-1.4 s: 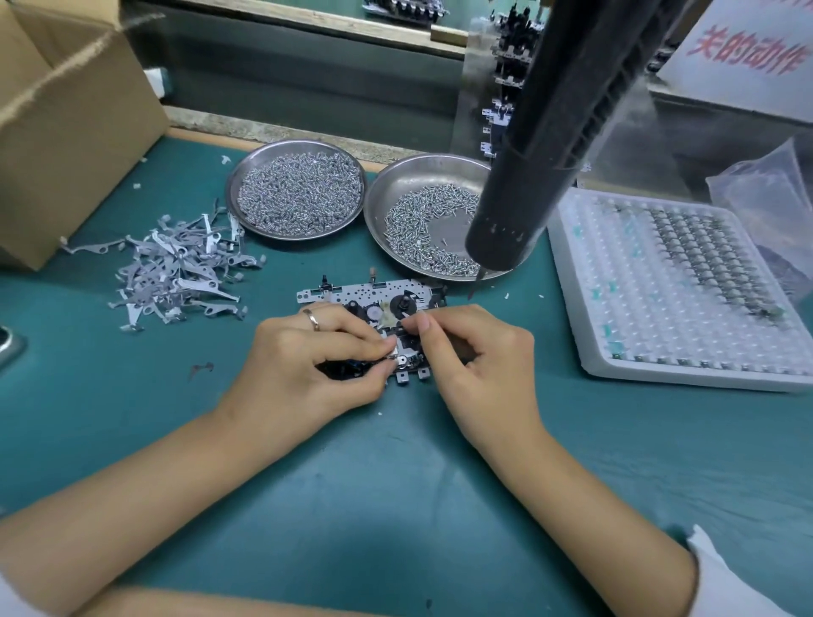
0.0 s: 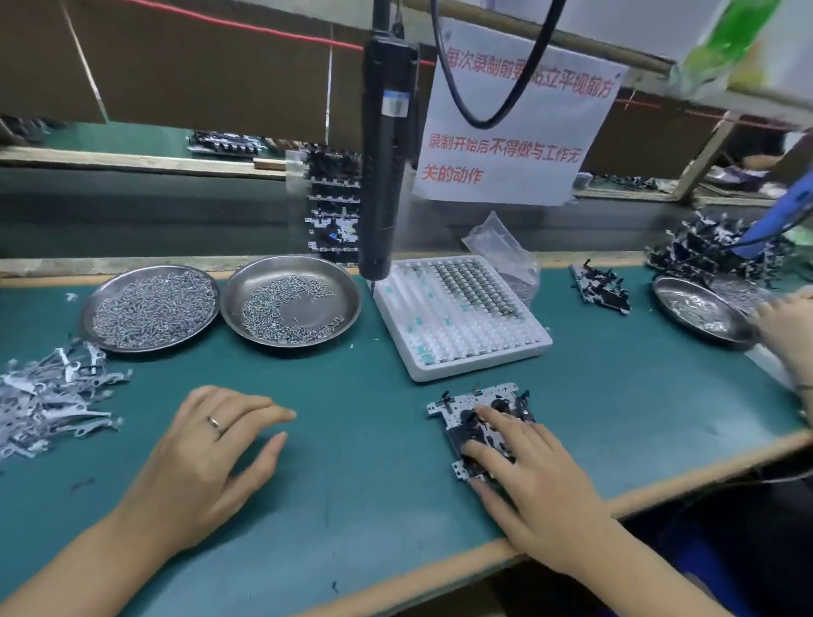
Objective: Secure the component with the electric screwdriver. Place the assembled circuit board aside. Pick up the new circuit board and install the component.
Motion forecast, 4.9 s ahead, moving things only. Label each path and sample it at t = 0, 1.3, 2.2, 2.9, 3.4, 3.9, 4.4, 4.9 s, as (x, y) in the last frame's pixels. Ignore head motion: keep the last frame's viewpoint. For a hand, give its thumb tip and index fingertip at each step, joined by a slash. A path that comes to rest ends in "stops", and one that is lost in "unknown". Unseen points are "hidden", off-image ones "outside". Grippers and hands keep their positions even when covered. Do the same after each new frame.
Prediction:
black and silver mechanism board: (334, 233) (334, 233) (295, 211) (250, 423) (246, 405) (259, 401) stops
small flat metal lever: hidden hidden hidden hidden hidden (210, 390) (271, 385) (268, 391)
left hand: (283, 428)/(288, 408) (258, 263)/(260, 252) (260, 237)/(275, 210) (238, 442)/(219, 418) (106, 383)/(130, 391) (253, 351)/(267, 329) (269, 373)/(268, 370) (270, 405)/(265, 391)
right hand: (478, 477)/(472, 454) (299, 345)/(277, 331) (318, 322)/(303, 300) (246, 458)/(234, 404) (257, 421)/(239, 398) (247, 384)/(240, 352) (273, 383)/(269, 361) (273, 396)/(262, 382)

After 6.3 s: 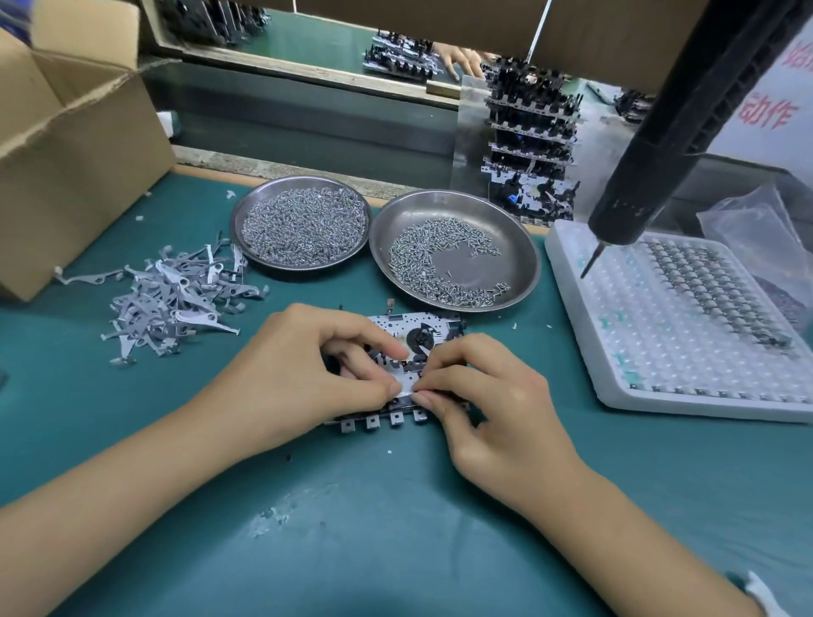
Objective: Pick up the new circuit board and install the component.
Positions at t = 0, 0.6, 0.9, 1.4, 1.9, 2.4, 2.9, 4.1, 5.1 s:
left hand: (405, 397)/(416, 353) (409, 394)/(414, 361) (323, 246)/(332, 234) (309, 233)/(308, 236) (323, 233)/(323, 231) (386, 257)/(387, 235) (403, 283)/(405, 269) (427, 301)/(424, 274) (433, 310)/(430, 284)
right hand: (428, 382)/(424, 387) (445, 339)/(428, 348) (439, 343)/(429, 359) (437, 341)/(429, 359) (469, 299)/(457, 294) (461, 285)/(456, 283) (449, 267)/(439, 251) (447, 296)/(445, 262) (437, 311)/(432, 276)

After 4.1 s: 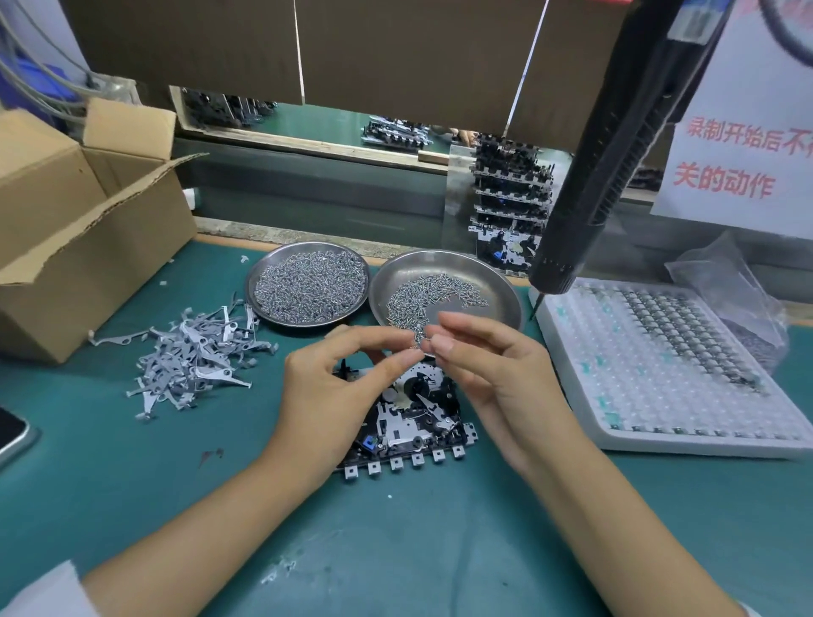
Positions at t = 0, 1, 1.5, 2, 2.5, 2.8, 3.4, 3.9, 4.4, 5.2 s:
small green and silver component: hidden hidden hidden hidden hidden (634, 331) (443, 360) (437, 365) (432, 368) hidden
left hand: (420, 355)/(417, 332) (426, 363)/(422, 340) (407, 351)/(423, 331) (404, 343)/(413, 327) (405, 341)/(414, 325) (404, 337)/(415, 324) (422, 358)/(427, 337) (429, 366)/(440, 343) (432, 371)/(442, 355) (351, 359)/(376, 373)
right hand: (438, 351)/(435, 321) (429, 364)/(423, 333) (562, 327)/(550, 318) (685, 346)/(651, 334) (679, 333)/(653, 332) (638, 332)/(629, 333) (437, 376)/(445, 340) (434, 378)/(433, 350) (435, 371)/(427, 346) (405, 444)/(395, 427)

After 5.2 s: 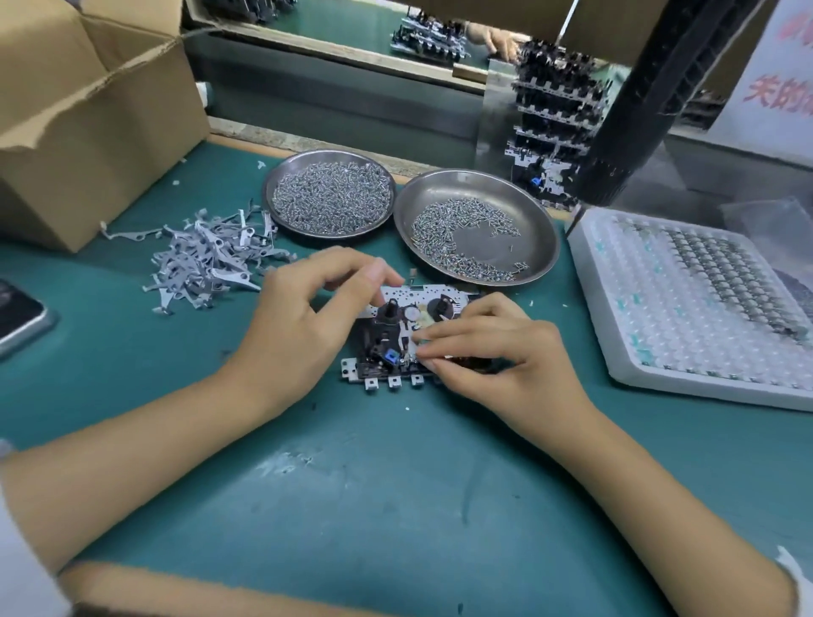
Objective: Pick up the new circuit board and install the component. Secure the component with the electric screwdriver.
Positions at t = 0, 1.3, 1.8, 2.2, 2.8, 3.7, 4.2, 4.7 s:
black electric screwdriver: (667, 57) (667, 57) outside outside (623, 57) (613, 83) (616, 80) (729, 91)
left hand: (377, 263)/(402, 281) (435, 369)/(432, 343) (438, 367)/(437, 347) (430, 368)/(436, 342) (430, 371)/(427, 349) (429, 369)/(426, 351) (431, 368)/(435, 343) (430, 362)/(430, 338)
right hand: (425, 359)/(417, 341) (487, 300)/(471, 280) outside (536, 86)/(575, 101) (490, 138)/(520, 155) (472, 154)/(513, 164) (490, 143)/(528, 155) (479, 285)/(454, 298)

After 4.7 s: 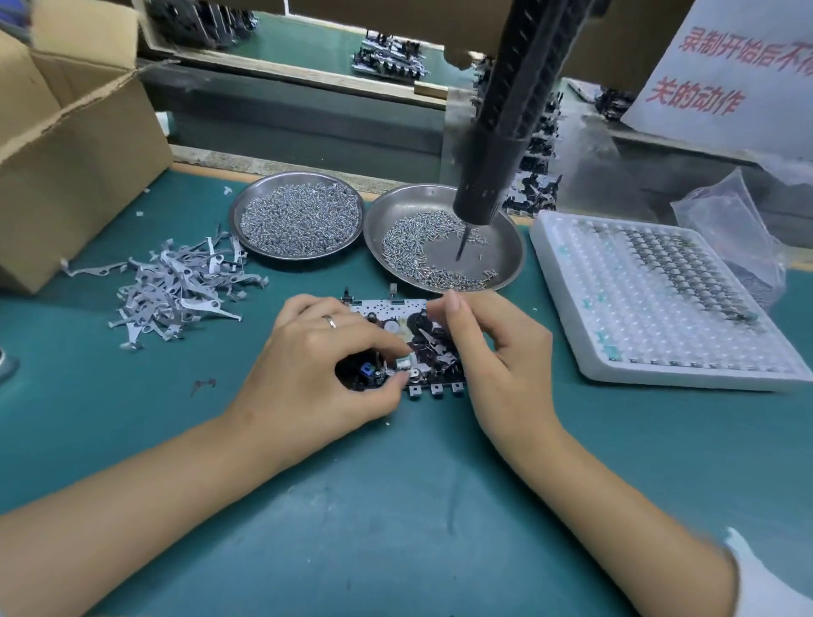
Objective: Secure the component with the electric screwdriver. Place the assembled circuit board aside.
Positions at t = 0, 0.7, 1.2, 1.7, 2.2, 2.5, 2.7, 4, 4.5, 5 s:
black and silver mechanism board: (398, 349) (398, 349) (398, 349) (390, 346) (486, 413) (618, 490) (786, 503) hidden hidden hidden
black and silver mechanism board: (531, 192) (531, 192) (531, 192) (531, 192) (531, 192) (531, 192) (531, 192) (531, 192) (539, 180) (502, 83)
left hand: (407, 376)/(407, 352) (416, 371)/(374, 368) (408, 378)/(362, 376) (348, 273)/(359, 279) (434, 393)/(446, 365) (432, 403)/(453, 364) (429, 399)/(450, 362) (508, 185)/(499, 168) (508, 199)/(514, 198) (444, 127)/(446, 118)
right hand: (450, 297)/(427, 311) (437, 300)/(416, 325) (437, 302)/(416, 324) (341, 385)/(346, 323) (439, 492)/(438, 459) (608, 595)/(582, 544) (757, 558)/(733, 522) (433, 295)/(447, 299) (431, 298)/(434, 302) (444, 288)/(449, 297)

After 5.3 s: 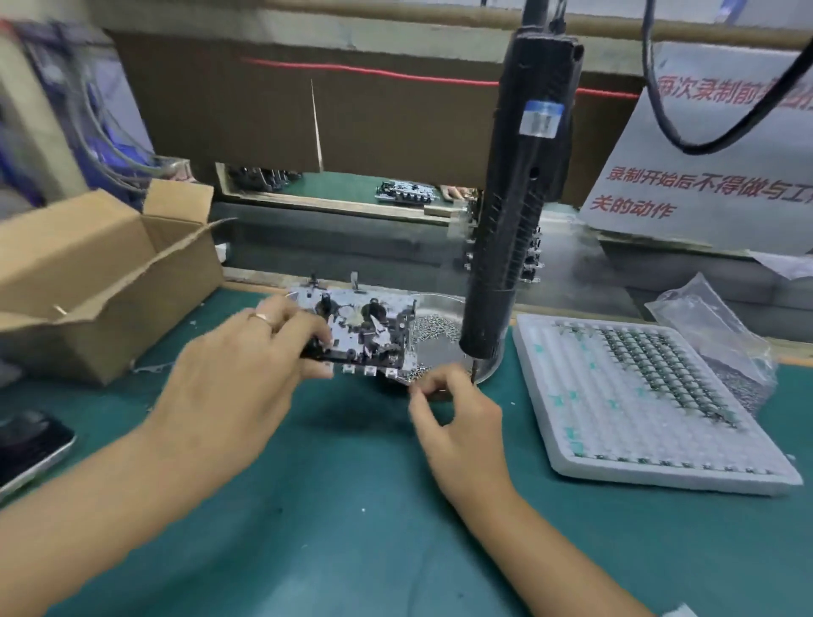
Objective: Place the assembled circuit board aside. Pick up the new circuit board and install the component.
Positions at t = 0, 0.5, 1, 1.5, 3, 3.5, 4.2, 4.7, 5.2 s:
black and silver mechanism board: (356, 329) (342, 461) (342, 446) (358, 438) stops
small flat metal lever: hidden hidden hidden (332, 406) (362, 442) (366, 444) stops
left hand: (309, 364)/(311, 346) (309, 461)/(307, 426) (217, 387)/(226, 395) (325, 407)/(339, 394) (358, 437)/(356, 443) (366, 443)/(360, 447) (364, 445)/(359, 450) (309, 344)/(319, 329) (316, 328)/(319, 336)
right hand: (414, 390)/(418, 398) (339, 506)/(341, 427) (349, 490)/(347, 427) (361, 447)/(366, 391) (386, 439)/(371, 431) (379, 454)/(376, 445) (383, 437)/(386, 444) (399, 410)/(395, 426) (392, 412)/(391, 430)

